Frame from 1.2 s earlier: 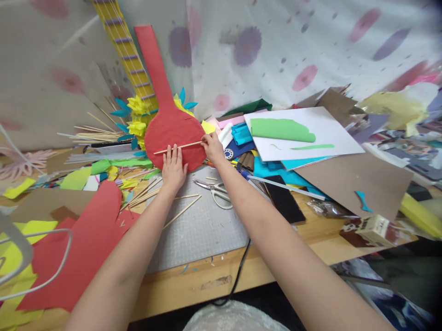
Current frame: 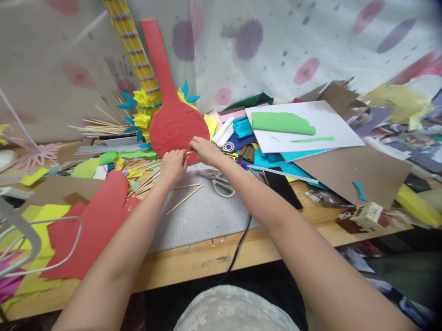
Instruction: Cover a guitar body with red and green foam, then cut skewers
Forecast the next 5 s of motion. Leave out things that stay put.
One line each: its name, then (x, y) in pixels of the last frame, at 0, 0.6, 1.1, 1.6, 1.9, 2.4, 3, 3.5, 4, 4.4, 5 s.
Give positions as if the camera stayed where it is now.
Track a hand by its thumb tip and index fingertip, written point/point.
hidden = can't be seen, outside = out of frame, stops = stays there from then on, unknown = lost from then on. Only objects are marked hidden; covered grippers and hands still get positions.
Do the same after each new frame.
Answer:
white-handled scissors: (218, 183) (218, 183) (216, 182) (207, 183) (203, 189) (201, 191) (202, 189) (203, 187) (205, 187) (204, 183) (204, 182)
long wooden skewer: (185, 154) (176, 178) (171, 182) (174, 179) (177, 185) (179, 186) (182, 187) (182, 186) (185, 187) (182, 184) (182, 184)
left hand: (187, 157)/(185, 155) (184, 179)/(183, 181) (178, 180)/(179, 183) (178, 177)/(180, 179) (183, 180)/(185, 181) (186, 182)/(188, 184) (191, 182)/(194, 185) (192, 181)/(192, 181) (194, 181)/(197, 187) (192, 179)/(194, 184) (193, 178)/(191, 187)
right hand: (191, 150)/(190, 152) (213, 176)/(208, 173) (220, 186)/(224, 181) (205, 190)/(211, 181) (199, 197)/(206, 189) (195, 201)/(204, 192) (202, 196)/(203, 188) (204, 192)/(206, 188) (203, 189)/(206, 186) stops

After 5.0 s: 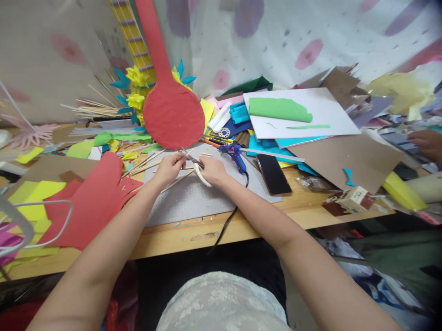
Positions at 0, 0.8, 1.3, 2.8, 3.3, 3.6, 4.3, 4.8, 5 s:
white-handled scissors: (195, 163) (194, 162) (193, 161) (192, 162) (191, 159) (191, 158) (191, 161) (209, 166) (211, 172)
long wooden skewer: (174, 165) (174, 162) (174, 161) (171, 161) (169, 158) (170, 157) (171, 160) (163, 159) (171, 160)
left hand: (185, 159)/(183, 168) (184, 159)/(185, 164) (181, 157)/(183, 161) (179, 158)/(175, 165) (179, 153)/(183, 156) (180, 154)/(179, 160) (181, 156)/(180, 162) (172, 156)/(174, 160) (177, 159)/(180, 162)
right hand: (195, 168)/(199, 167) (193, 167)/(197, 166) (192, 166)/(197, 167) (190, 166)/(196, 167) (188, 163)/(194, 164) (190, 163)/(195, 163) (190, 165)/(194, 166) (211, 172)/(216, 168) (207, 167)/(213, 165)

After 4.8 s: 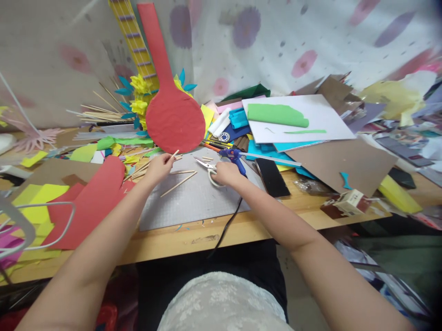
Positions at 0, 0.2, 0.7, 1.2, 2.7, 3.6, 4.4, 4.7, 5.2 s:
white-handled scissors: (209, 170) (212, 176) (215, 183) (215, 183) (211, 175) (195, 166) stops
long wooden skewer: (165, 163) (172, 164) (176, 168) (178, 164) (168, 164) (171, 168) stops
left hand: (174, 160)/(176, 163) (179, 163)/(181, 166) (193, 169)/(187, 170) (195, 162)/(182, 167) (175, 163)/(175, 164) (183, 164)/(185, 164) (183, 162)/(185, 167) stops
right hand: (212, 176)/(216, 171) (207, 171)/(214, 169) (183, 153)/(185, 167) (189, 144)/(197, 161) (216, 180)/(215, 172) (191, 178)/(198, 171) (190, 177)/(195, 171) (191, 170)/(198, 172) (191, 173)/(197, 171)

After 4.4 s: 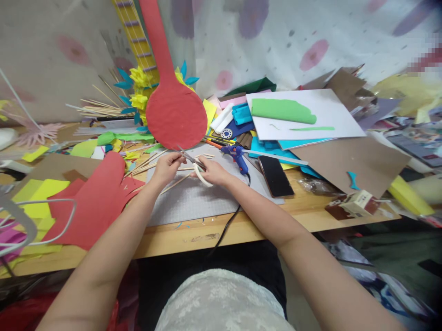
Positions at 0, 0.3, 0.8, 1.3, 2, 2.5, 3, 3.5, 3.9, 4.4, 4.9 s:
white-handled scissors: (195, 163) (196, 162) (195, 162) (193, 160) (211, 159) (215, 157) (216, 157) (203, 167) (202, 167) (211, 161) (214, 158)
long wooden skewer: (172, 163) (173, 161) (172, 160) (171, 160) (177, 163) (180, 164) (183, 164) (181, 164) (178, 164) (178, 163) (175, 165)
right hand: (191, 174)/(196, 168) (192, 167)/(199, 169) (191, 170)/(197, 168) (189, 168)/(197, 169) (208, 164)/(214, 164) (210, 161)/(216, 164) (209, 160)/(215, 164) (200, 175)/(206, 171) (198, 175)/(207, 174) (203, 164)/(208, 165) (209, 162)/(214, 163)

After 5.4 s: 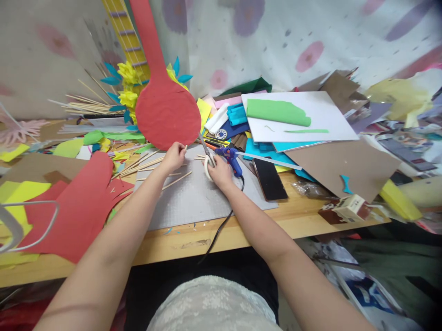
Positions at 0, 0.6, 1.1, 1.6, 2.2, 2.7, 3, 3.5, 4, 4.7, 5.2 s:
white-handled scissors: (209, 157) (200, 163) (193, 168) stops
short wooden skewer piece: (184, 149) (178, 163) (180, 166) stops
left hand: (185, 150)/(185, 150) (183, 161)/(180, 160) (184, 163)/(178, 163) (187, 163)/(181, 160) (184, 158)/(181, 161) (186, 163)/(181, 161) (184, 159)/(181, 161) (183, 157)/(181, 164) (181, 156)/(181, 164) (183, 154)/(182, 165) (181, 152)/(181, 169)
right hand: (204, 161)/(209, 165) (196, 169)/(202, 167) (191, 176)/(197, 171) stops

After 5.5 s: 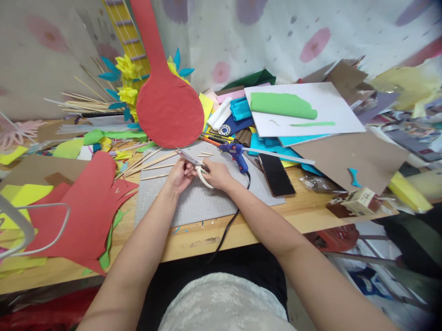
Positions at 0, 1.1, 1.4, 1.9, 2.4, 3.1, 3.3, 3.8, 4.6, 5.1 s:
white-handled scissors: (197, 165) (217, 153) (215, 155) (212, 158) (200, 164) stops
short wooden skewer piece: (186, 163) (198, 153) hidden hidden hidden hidden hidden hidden hidden hidden
short wooden skewer piece: hidden (205, 156) (207, 156) (190, 157) (183, 161) (186, 161) (186, 161) (187, 161) (188, 159) (190, 162)
left hand: (185, 151)/(187, 165) (196, 153)/(199, 154) (204, 157)/(204, 157) (187, 155)/(184, 156) (182, 152)/(179, 158) (193, 159)/(189, 159) (193, 159)/(189, 159) (193, 160)/(189, 161) (194, 161)/(189, 162) (196, 162)/(192, 164)
right hand: (195, 172)/(202, 171) (212, 151)/(214, 161) unknown

